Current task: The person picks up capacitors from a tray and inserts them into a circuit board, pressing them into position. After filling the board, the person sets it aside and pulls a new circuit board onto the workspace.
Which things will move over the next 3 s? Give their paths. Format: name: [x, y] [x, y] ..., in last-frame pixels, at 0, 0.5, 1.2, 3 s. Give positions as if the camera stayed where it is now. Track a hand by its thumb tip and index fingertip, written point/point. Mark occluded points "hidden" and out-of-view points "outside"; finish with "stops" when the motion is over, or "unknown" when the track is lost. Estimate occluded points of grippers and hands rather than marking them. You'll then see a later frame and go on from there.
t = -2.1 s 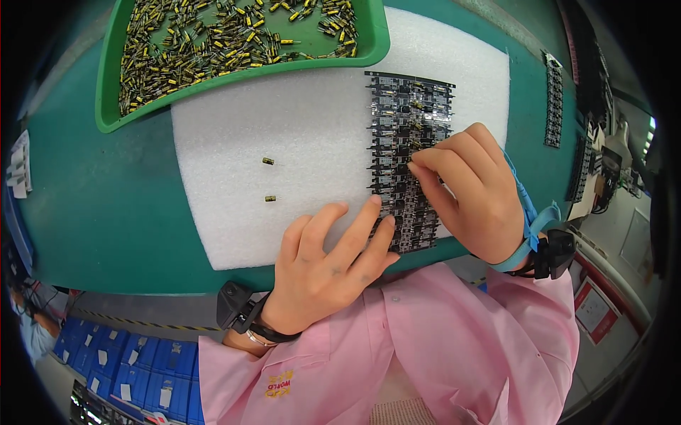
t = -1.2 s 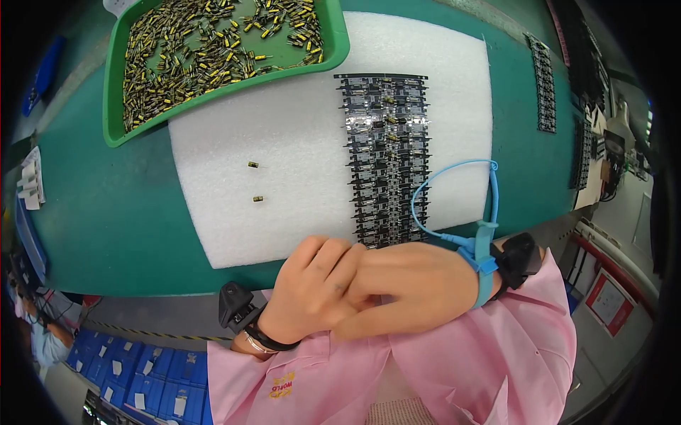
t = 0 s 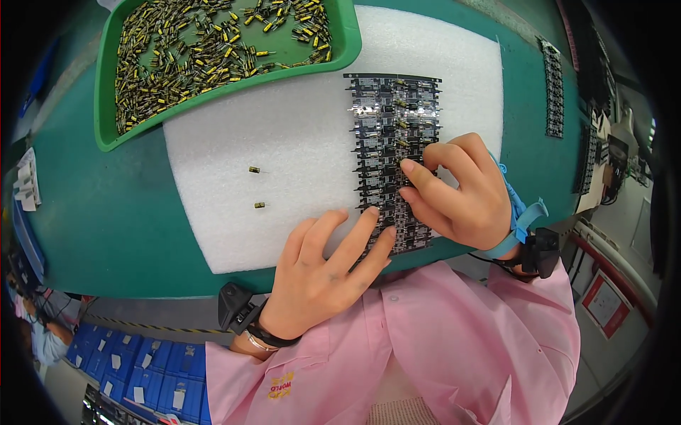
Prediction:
small black and yellow capacitor: [260, 205] [260, 205] hidden [404, 174]
left hand: [375, 251]/[386, 232] [375, 251]/[390, 229] [370, 259]/[379, 238] [370, 244]/[372, 215]
right hand: [414, 189]/[410, 167] [423, 195]/[423, 168] [286, 200]/[273, 194] [416, 178]/[420, 170]

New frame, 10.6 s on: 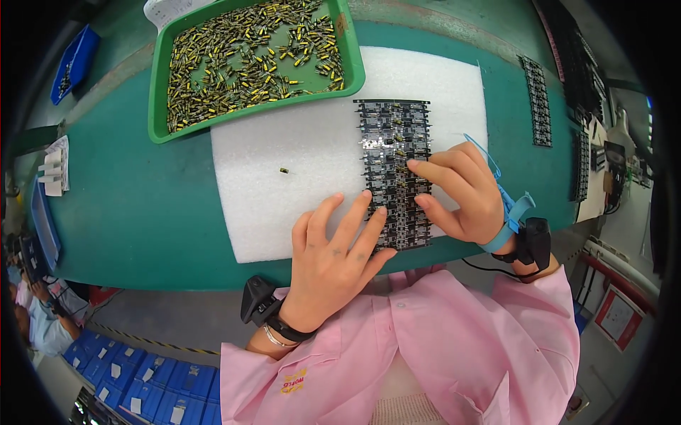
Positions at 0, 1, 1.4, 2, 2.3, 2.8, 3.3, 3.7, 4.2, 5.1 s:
small black and yellow capacitor: [284, 170] [383, 189] [422, 198] [395, 238] [394, 241] [419, 191] [413, 186] [412, 197] [406, 200] [404, 202]
left hand: [383, 250]/[381, 211] [377, 256]/[374, 226] [377, 250]/[380, 223] [372, 247]/[383, 238] [370, 247]/[382, 240] [374, 247]/[374, 222] [384, 256]/[378, 220] stops
right hand: [421, 195]/[415, 164] [351, 181]/[350, 173] [426, 200]/[427, 195] [404, 236]/[402, 231] [399, 243]/[401, 235] [427, 191]/[429, 186] [421, 187]/[424, 179] [422, 195]/[425, 188] [414, 201]/[419, 191] [417, 202]/[412, 188]

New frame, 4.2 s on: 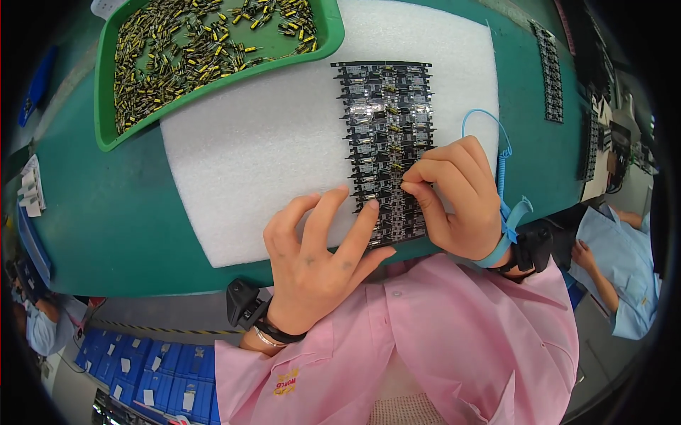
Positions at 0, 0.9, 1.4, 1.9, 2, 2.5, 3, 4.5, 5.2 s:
right hand: [412, 183]/[418, 173] [416, 183]/[410, 168] [419, 192]/[410, 171] [419, 200]/[408, 169] [418, 198]/[408, 170] [408, 210]/[404, 181] [415, 217]/[413, 181] [263, 44]/[261, 34] [502, 151]/[489, 137]

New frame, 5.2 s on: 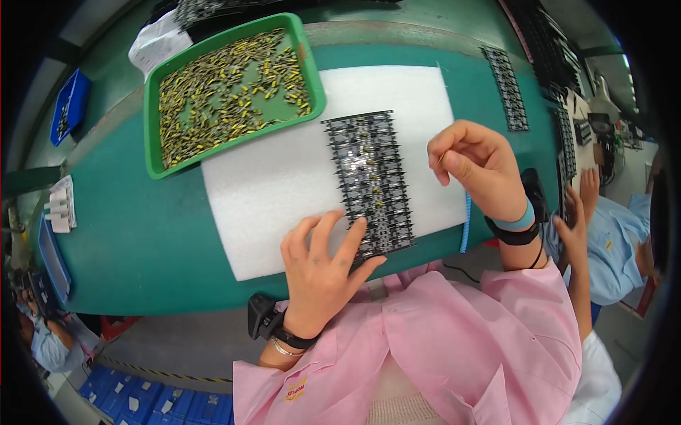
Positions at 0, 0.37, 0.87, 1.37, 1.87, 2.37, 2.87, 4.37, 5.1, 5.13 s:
small black and yellow capacitor: [441, 158] [456, 177] [453, 182] [447, 183] [422, 186] [430, 182] [390, 213] [432, 203] [491, 182] [491, 183]
left hand: [374, 258]/[364, 221] [372, 256]/[360, 221] [369, 256]/[359, 221] [371, 256]/[360, 220] [365, 259]/[355, 223] [368, 259]/[358, 221] [372, 259]/[360, 222] [342, 262]/[324, 228] [323, 279]/[295, 241] [323, 280]/[294, 241]
right hand: [443, 159]/[435, 153] [463, 176]/[455, 169] [459, 181]/[450, 175] [447, 187]/[445, 178] [428, 190]/[432, 181] [437, 186]/[439, 178] [397, 217]/[398, 209] [433, 213]/[442, 203] [484, 178]/[491, 164] [482, 176]/[489, 161]

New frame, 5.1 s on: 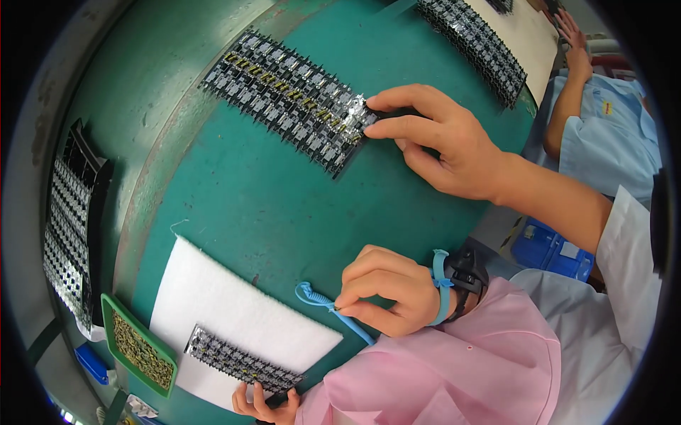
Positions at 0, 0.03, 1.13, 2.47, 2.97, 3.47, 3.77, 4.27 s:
small black and yellow capacitor: [334, 307] [338, 306] [331, 276] [278, 363] stops
left hand: [289, 387]/[251, 382] [289, 388]/[251, 383] [292, 390]/[252, 389] [300, 376]/[270, 370] unknown
right hand: [331, 293]/[318, 289] [330, 289]/[314, 285] [343, 285]/[340, 264] [290, 358]/[274, 366] [292, 359]/[277, 366] [289, 360]/[271, 369] [290, 360]/[271, 369] [297, 363]/[270, 367]

